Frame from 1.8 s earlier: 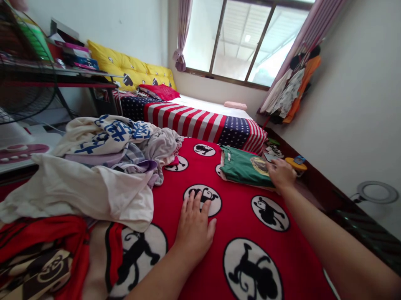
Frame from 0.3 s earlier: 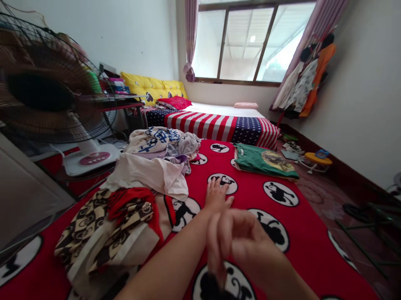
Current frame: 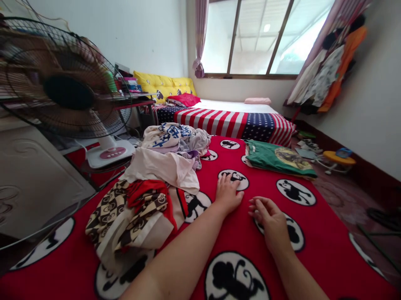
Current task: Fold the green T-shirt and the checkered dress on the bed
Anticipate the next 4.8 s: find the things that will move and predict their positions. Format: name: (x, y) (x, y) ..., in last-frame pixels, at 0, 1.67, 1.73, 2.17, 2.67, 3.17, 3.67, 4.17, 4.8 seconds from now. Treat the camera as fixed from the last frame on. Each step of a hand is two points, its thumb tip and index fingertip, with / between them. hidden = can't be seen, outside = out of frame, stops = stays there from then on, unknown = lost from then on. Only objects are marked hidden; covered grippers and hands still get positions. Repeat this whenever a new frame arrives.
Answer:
brown checkered dress: (135, 218) (217, 220) (216, 219) (209, 219) (220, 212) (221, 213) (257, 212) (248, 235) (219, 216)
left hand: (244, 192)/(240, 182) (253, 187)/(254, 175) (236, 185)/(237, 176) (207, 195)/(215, 193) (220, 176)/(213, 164) (220, 182)/(221, 178) (213, 189)/(212, 177) (269, 238)/(266, 228) (191, 168)/(187, 162)

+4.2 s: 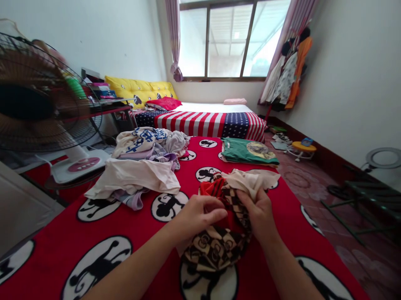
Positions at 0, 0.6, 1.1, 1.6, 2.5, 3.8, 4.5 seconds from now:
brown checkered dress: (222, 223) (200, 211) (203, 220) (226, 181) (216, 176) (220, 232) (231, 221)
left hand: (228, 218)/(229, 211) (164, 169)/(161, 164) (198, 208)/(204, 194) unknown
right hand: (238, 189)/(240, 176) (250, 187)/(253, 179) (239, 190)/(233, 189) (347, 147)/(346, 140) (232, 211)/(225, 199) (291, 241)/(286, 235) (303, 180)/(303, 178)

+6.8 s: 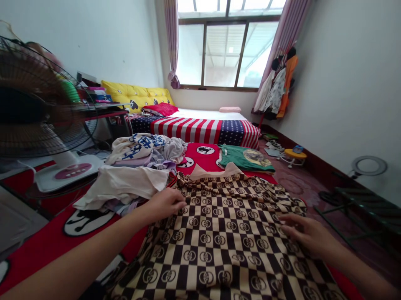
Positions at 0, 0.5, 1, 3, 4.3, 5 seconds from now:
brown checkered dress: (226, 238) (221, 224) (223, 224) (222, 244) (226, 228) (228, 235)
left hand: (186, 204)/(187, 206) (204, 170)/(205, 172) (217, 187)/(218, 172) outside (224, 185)/(219, 174) (218, 185)/(212, 173)
right hand: (280, 223)/(275, 220) (243, 178)/(243, 174) (235, 187)/(233, 175) outside (241, 182)/(246, 174) (287, 201)/(288, 198)

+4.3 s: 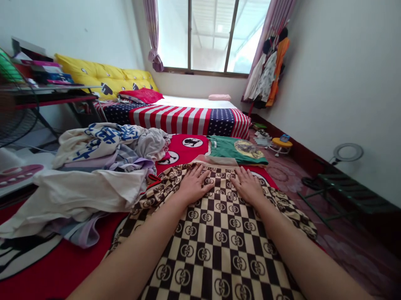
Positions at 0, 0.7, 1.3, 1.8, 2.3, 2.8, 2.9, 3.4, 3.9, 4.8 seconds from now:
brown checkered dress: (216, 233) (218, 241) (220, 237) (208, 238) (205, 239) (202, 240) (202, 240) (197, 241) (198, 235) (200, 239)
white garment: (78, 193) (78, 193) (78, 193) (78, 193) (78, 193) (51, 200) (39, 206) stops
left hand: (213, 184)/(208, 170) (207, 184)/(199, 170) unknown
right hand: (232, 178)/(238, 169) (282, 197)/(282, 193) (293, 194)/(295, 198) (209, 186)/(208, 175) stops

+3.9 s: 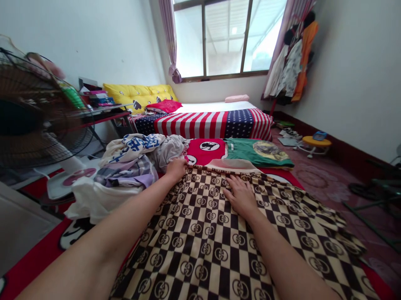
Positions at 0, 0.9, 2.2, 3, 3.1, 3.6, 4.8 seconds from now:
brown checkered dress: (216, 238) (218, 241) (217, 238) (216, 240) (215, 240) (220, 235) (223, 212)
left hand: (187, 167)/(188, 166) (191, 170)/(188, 170) (170, 197)/(170, 188) (170, 169)/(175, 169) (184, 174)/(190, 173) (200, 186)/(200, 179) (201, 188)/(196, 173)

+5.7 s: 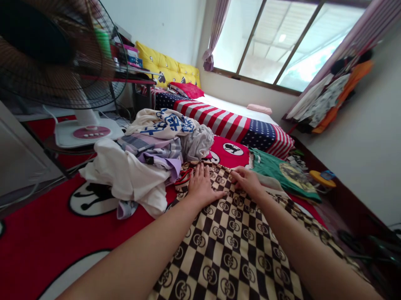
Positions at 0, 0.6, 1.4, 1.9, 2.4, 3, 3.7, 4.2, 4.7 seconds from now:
brown checkered dress: (232, 238) (240, 280) (244, 290) (250, 294) outside (250, 271) (250, 271) (229, 260) (244, 284)
left hand: (226, 193)/(207, 164) (225, 188)/(210, 167) (214, 193)/(216, 184) (235, 264)/(243, 257) unknown
right hand: (230, 169)/(230, 171) (314, 272)/(306, 262) outside outside outside (304, 250)/(293, 236) (299, 213)/(295, 202) (255, 234)/(249, 234) (258, 237)/(252, 236)

